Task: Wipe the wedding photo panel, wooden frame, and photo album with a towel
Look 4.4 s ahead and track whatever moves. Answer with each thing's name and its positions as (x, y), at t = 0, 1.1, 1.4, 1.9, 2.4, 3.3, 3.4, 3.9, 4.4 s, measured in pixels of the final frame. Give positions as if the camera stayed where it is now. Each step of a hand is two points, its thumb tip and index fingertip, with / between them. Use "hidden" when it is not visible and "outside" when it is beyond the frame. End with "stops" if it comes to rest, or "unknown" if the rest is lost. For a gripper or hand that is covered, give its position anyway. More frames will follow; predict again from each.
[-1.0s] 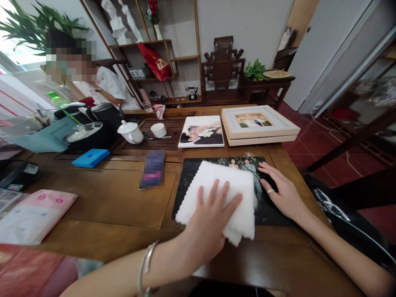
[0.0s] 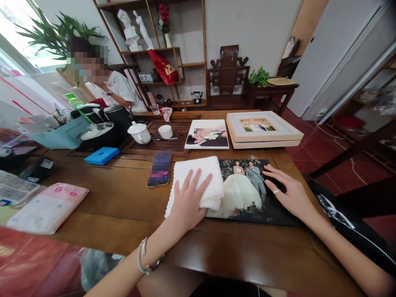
white towel: (196, 185) (165, 199) (139, 219) (136, 223) stops
wedding photo panel with white back and stand: (238, 189) (238, 189) (236, 189) (236, 187) (278, 155) (235, 191) (237, 188) (234, 189) (233, 189)
left hand: (198, 204)/(211, 176) (159, 233)/(177, 191) (135, 247)/(156, 212) (169, 279)/(186, 246) (225, 220)/(224, 195) (205, 196)/(198, 178) (204, 195)/(197, 177) (203, 193)/(192, 180) (182, 219)/(184, 189)
right hand: (267, 181)/(262, 174) (225, 214)/(216, 198) (231, 210)/(218, 197) (248, 204)/(226, 193) (296, 177)/(296, 164) (275, 204)/(274, 197) (275, 203)/(276, 196) (265, 196)/(283, 202) (266, 188)/(270, 179)

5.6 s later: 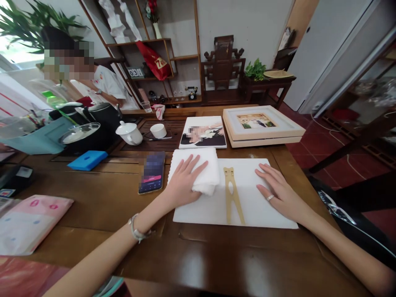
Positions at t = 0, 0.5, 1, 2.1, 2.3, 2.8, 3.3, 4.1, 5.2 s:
white towel: (196, 170) (193, 216) (198, 170) (205, 216) (206, 210) (203, 176) (210, 193) (243, 216) (238, 184)
left hand: (197, 190)/(207, 165) (188, 245)/(211, 202) (206, 189)/(214, 165) (209, 247)/(227, 202) (209, 243)/(226, 200) (213, 197)/(221, 172) (220, 219)/(229, 185) (272, 255)/(266, 206) (250, 211)/(257, 182)

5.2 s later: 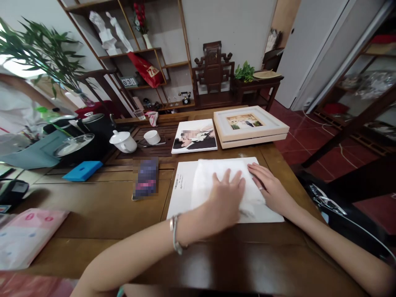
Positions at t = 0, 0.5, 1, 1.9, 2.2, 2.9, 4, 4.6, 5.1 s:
white towel: (226, 184) (226, 166) (225, 202) (225, 190) (233, 206) (219, 185) (206, 170) (187, 199) (190, 178)
left hand: (239, 209)/(245, 180) (224, 182)/(246, 172) (227, 231)/(250, 202) (242, 212)/(242, 180) (257, 231)/(251, 194) (228, 212)/(237, 180) (217, 185)/(222, 166) (185, 227)/(207, 196) (195, 200)/(204, 174)

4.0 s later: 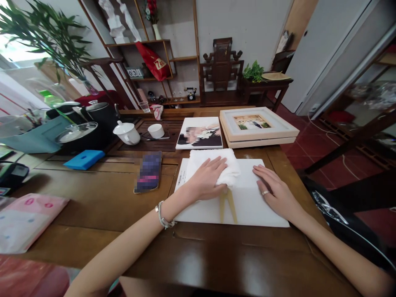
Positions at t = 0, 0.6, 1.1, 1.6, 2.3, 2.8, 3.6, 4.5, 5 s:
white towel: (212, 168) (191, 196) (195, 175) (197, 219) (194, 198) (200, 177) (211, 169) (236, 173) (234, 179)
left hand: (222, 185)/(228, 165) (188, 224)/(211, 195) (198, 198)/(209, 172) (193, 258)/(221, 211) (196, 228)/(216, 193) (208, 200)/(217, 173) (230, 181)/(228, 163) (252, 194)/(254, 172) (251, 203)/(253, 178)

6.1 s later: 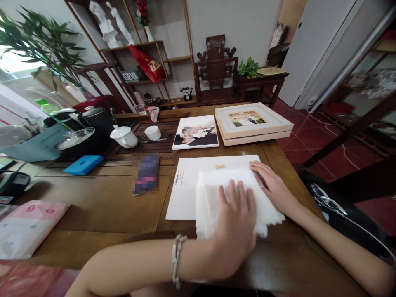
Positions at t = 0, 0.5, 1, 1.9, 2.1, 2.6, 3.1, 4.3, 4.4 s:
white towel: (234, 203) (225, 223) (186, 167) (182, 175) (195, 183) (187, 170) (194, 174) (196, 205) (197, 200)
left hand: (253, 225)/(250, 191) (244, 255)/(245, 205) (194, 184)/(202, 163) (196, 191)/(200, 169) (198, 204)/(215, 184) (186, 185)/(198, 166) (195, 191)/(207, 171) (210, 229)/(216, 195) (209, 224)/(215, 190)

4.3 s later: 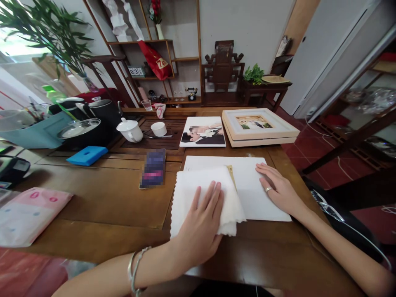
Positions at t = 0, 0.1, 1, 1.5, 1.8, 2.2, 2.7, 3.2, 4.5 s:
white towel: (206, 202) (206, 197) (206, 188) (209, 170) (231, 207) (222, 170) (237, 173) (230, 182) (235, 185)
left hand: (218, 226)/(226, 193) (218, 221)/(225, 189) (216, 213)/(225, 182) (221, 190)/(229, 168) (229, 238)/(256, 211) (230, 191)/(239, 170) (234, 185)/(256, 186) (233, 200)/(250, 192) (247, 204)/(252, 185)

